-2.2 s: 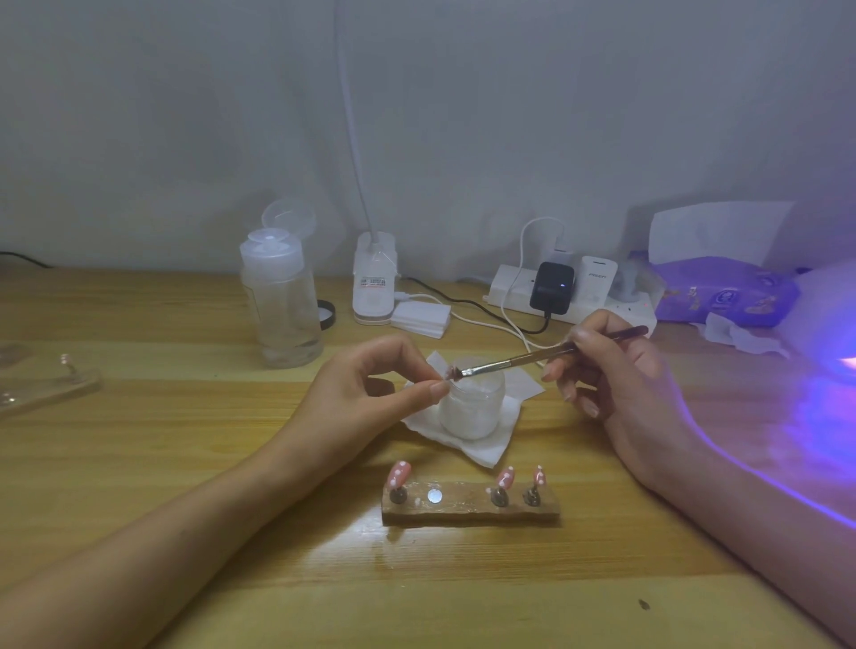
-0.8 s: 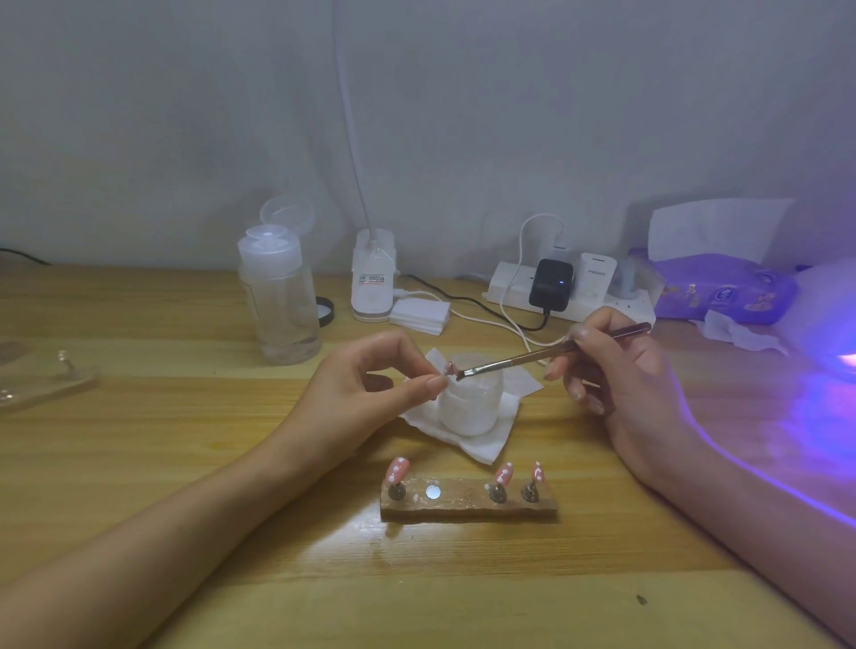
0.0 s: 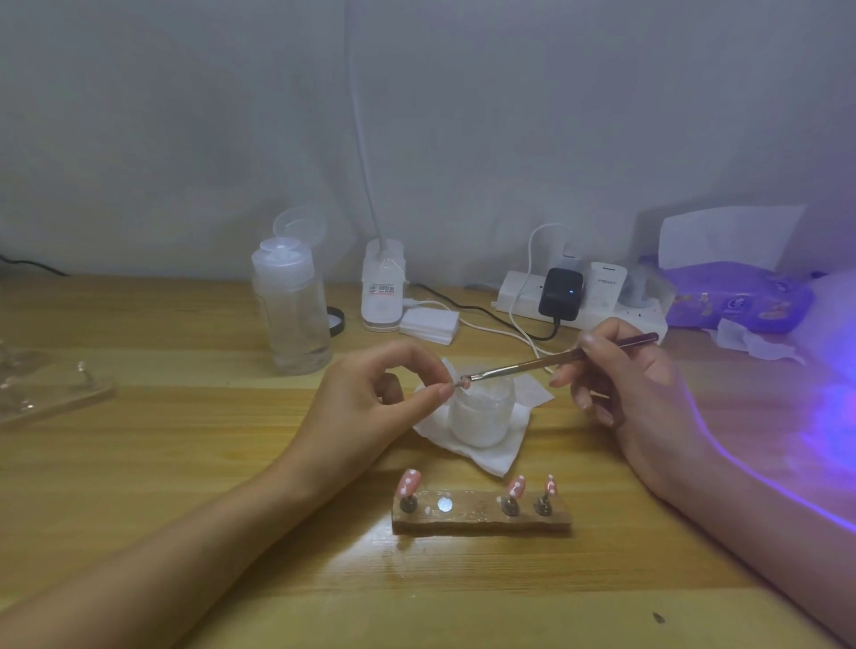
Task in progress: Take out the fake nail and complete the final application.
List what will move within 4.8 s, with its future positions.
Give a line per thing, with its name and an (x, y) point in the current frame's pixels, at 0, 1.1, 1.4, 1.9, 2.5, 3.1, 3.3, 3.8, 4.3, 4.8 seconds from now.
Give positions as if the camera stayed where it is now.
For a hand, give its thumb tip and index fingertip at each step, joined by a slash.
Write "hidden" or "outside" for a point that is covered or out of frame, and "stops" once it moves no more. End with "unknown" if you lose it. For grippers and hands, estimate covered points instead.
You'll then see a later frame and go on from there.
left hand: (452, 390)/(447, 393) (449, 391)/(443, 396) (448, 391)/(441, 396) (457, 396)/(444, 402) (462, 398)/(446, 400) stops

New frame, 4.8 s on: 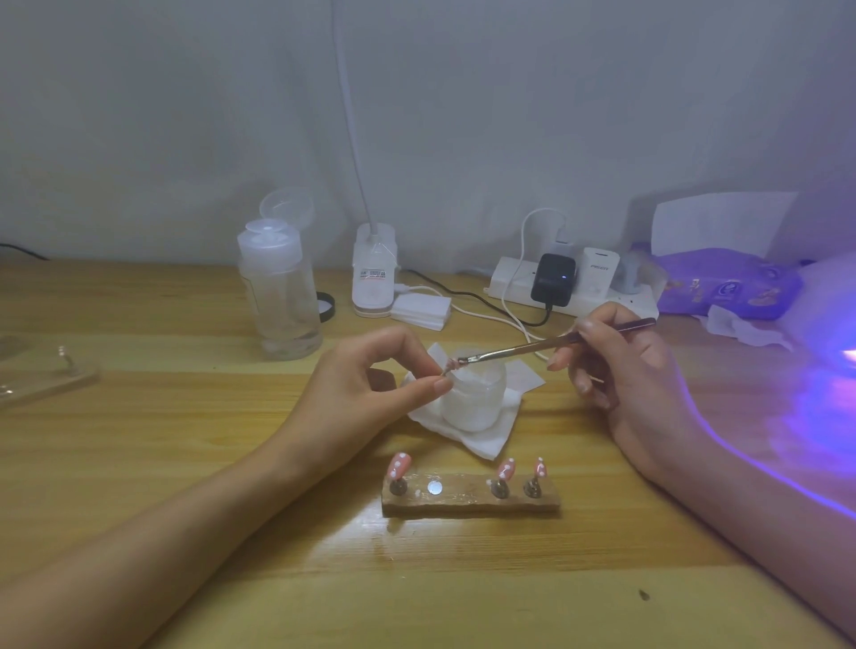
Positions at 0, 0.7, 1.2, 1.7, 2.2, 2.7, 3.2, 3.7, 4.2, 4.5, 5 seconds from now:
thin brown nail brush: (556, 343) (550, 342) (555, 337) (557, 338) (554, 341) (553, 344) (556, 338) (561, 343) (606, 326) (639, 345) (551, 342)
left hand: (453, 385)/(436, 387) (439, 373)/(430, 379) (440, 373)/(430, 377) (440, 374)/(433, 375) (439, 374)/(431, 375) (438, 375)/(429, 379) (445, 380)/(432, 386) stops
right hand: (578, 313)/(590, 336) (577, 307)/(588, 335) (577, 305)/(590, 333) (579, 311)/(587, 335) (576, 314)/(584, 336) (574, 314)/(584, 339) (585, 309)/(594, 335) (577, 311)/(598, 338) (625, 305)/(632, 301) (647, 329)/(657, 306) (589, 312)/(583, 338)

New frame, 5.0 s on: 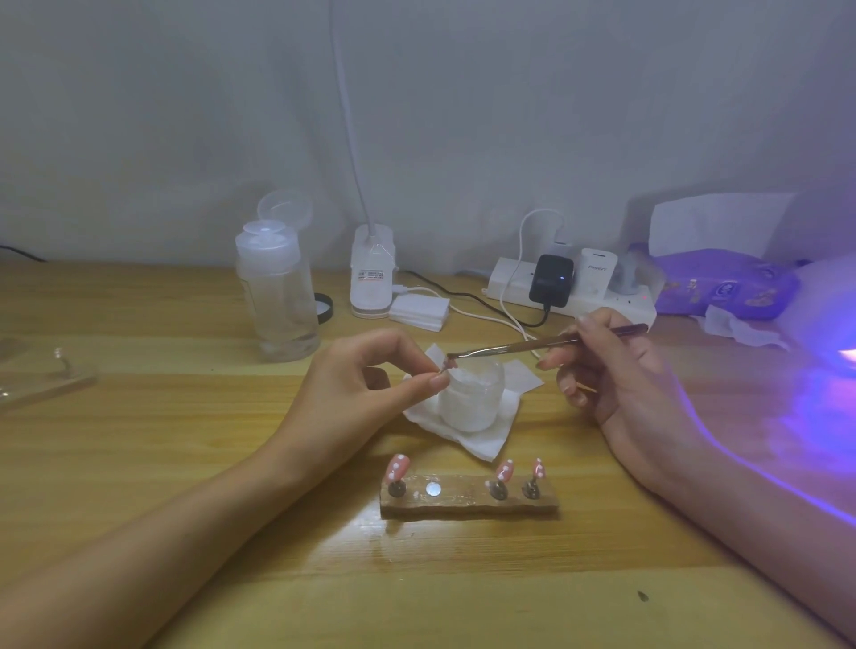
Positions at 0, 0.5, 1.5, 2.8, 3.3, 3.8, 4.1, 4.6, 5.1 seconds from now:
thin brown nail brush: (548, 343) (557, 349) (569, 339) (563, 343) (568, 340) (552, 322) (538, 332) (565, 333) (559, 337)
pink polka-dot fake nail on metal peg: (449, 365) (448, 366) (399, 246) hidden hidden (428, 478) stops
pink polka-dot fake nail on metal peg: (502, 479) (502, 479) (502, 479) (502, 479) (498, 480) (480, 355) (439, 329) (431, 357) (443, 362)
left hand: (448, 378)/(436, 384) (449, 377)/(434, 385) (421, 260)/(405, 266) (489, 517)/(477, 452) (517, 496)/(505, 474) (485, 359)/(489, 367) (447, 340)/(435, 332) (434, 362)/(434, 357) (438, 370)/(435, 371)
right hand: (586, 313)/(580, 339) (585, 319)/(592, 343) (594, 314)/(602, 336) (587, 317)/(589, 337) (595, 316)/(597, 336) (550, 294)/(566, 312) (527, 305)/(550, 330) (592, 301)/(602, 325) (592, 309)/(599, 331)

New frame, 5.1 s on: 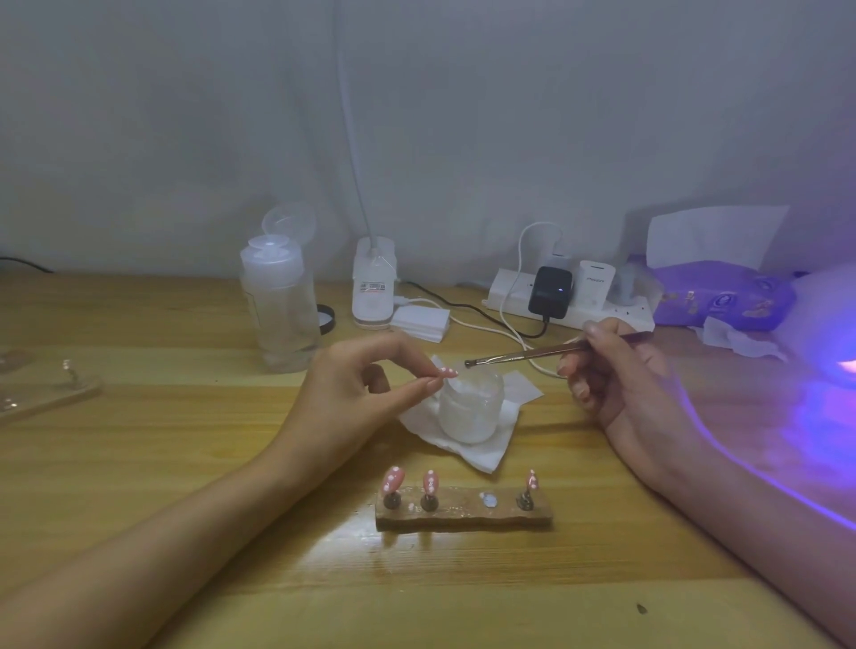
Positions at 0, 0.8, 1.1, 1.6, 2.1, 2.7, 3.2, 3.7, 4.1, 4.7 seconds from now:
thin brown nail brush: (559, 349) (552, 357) (552, 355) (545, 356) (542, 354) (549, 357) (546, 356) (571, 346) (540, 352) (564, 354)
right hand: (591, 322)/(598, 344) (582, 328)/(585, 351) (578, 328)/(580, 351) (576, 328)/(580, 353) (576, 322)/(581, 352) (574, 324)/(581, 351) (577, 324)/(581, 352) (595, 313)/(606, 339) (525, 331)/(538, 354) (593, 326)/(596, 348)

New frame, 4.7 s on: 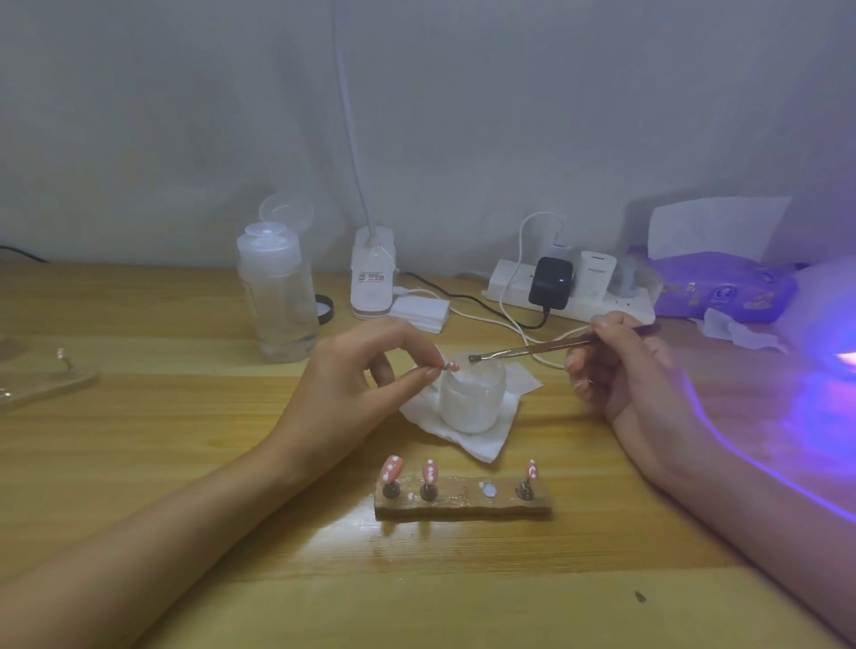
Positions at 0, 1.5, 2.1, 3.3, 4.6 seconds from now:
left hand: (435, 371)/(439, 368) (434, 373)/(434, 371) (433, 374)/(430, 372) (435, 376)/(429, 377) (442, 381)/(432, 385)
right hand: (592, 316)/(596, 338) (583, 314)/(584, 342) (578, 316)/(579, 345) (581, 311)/(587, 339) (586, 313)/(586, 340)

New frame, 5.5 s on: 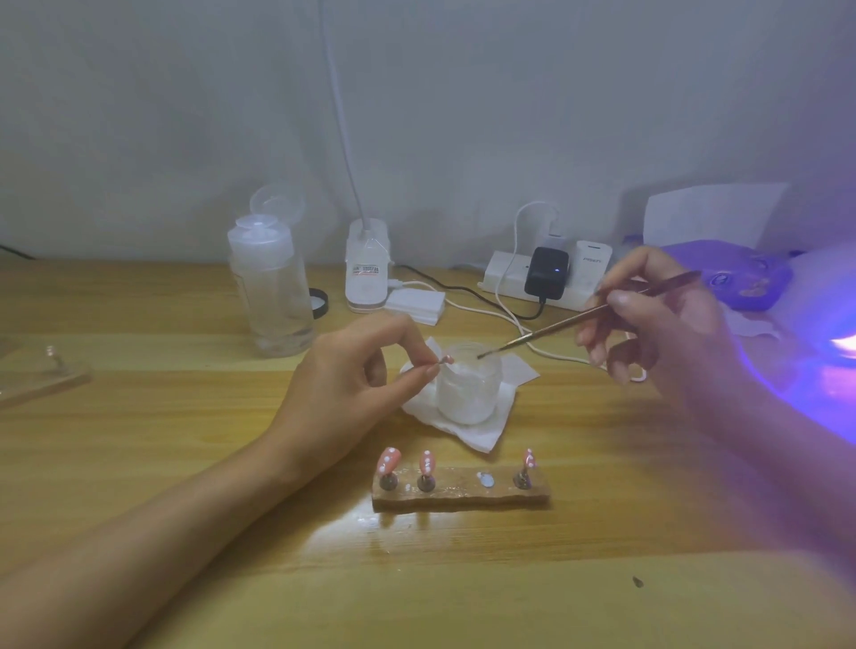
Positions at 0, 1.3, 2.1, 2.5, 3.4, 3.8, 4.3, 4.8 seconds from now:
thin brown nail brush: (590, 314) (549, 339) (540, 321) (560, 317) (563, 327) (551, 331) (546, 335) (547, 337)
right hand: (607, 292)/(611, 295) (573, 306)/(597, 335) (534, 287)/(558, 311) (577, 276)/(599, 300) (590, 288)/(602, 315) (595, 299)/(596, 326) (581, 300)/(586, 328) (583, 301)/(585, 328)

